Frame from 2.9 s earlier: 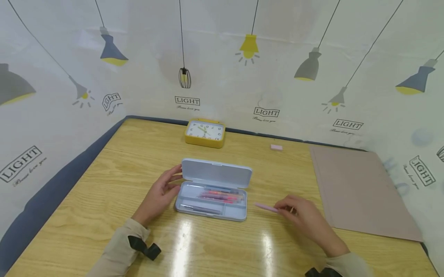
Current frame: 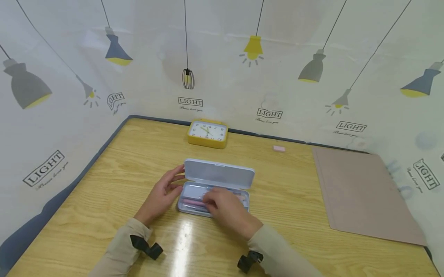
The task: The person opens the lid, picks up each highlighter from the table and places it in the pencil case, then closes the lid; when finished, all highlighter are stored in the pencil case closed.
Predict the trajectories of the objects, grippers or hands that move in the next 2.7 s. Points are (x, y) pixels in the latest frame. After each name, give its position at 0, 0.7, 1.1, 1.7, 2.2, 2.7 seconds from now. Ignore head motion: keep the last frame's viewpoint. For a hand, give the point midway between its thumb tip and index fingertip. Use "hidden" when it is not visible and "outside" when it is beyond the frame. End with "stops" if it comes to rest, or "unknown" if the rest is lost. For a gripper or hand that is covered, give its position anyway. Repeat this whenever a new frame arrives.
light blue pencil case with hinged lid: (216, 189) (216, 189) (216, 190) (214, 194) (215, 198) (215, 200)
left hand: (186, 173) (186, 173) (186, 174) (185, 173) (193, 195) (193, 202)
right hand: (205, 200) (249, 169) (250, 166) (247, 178) (241, 202) (239, 210)

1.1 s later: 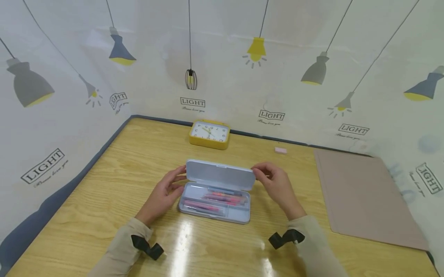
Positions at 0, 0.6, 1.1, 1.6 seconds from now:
light blue pencil case with hinged lid: (218, 191) (216, 195) (216, 200) (217, 201)
left hand: (188, 174) (187, 173) (194, 196) (195, 203)
right hand: (252, 167) (249, 179) (243, 204) (241, 212)

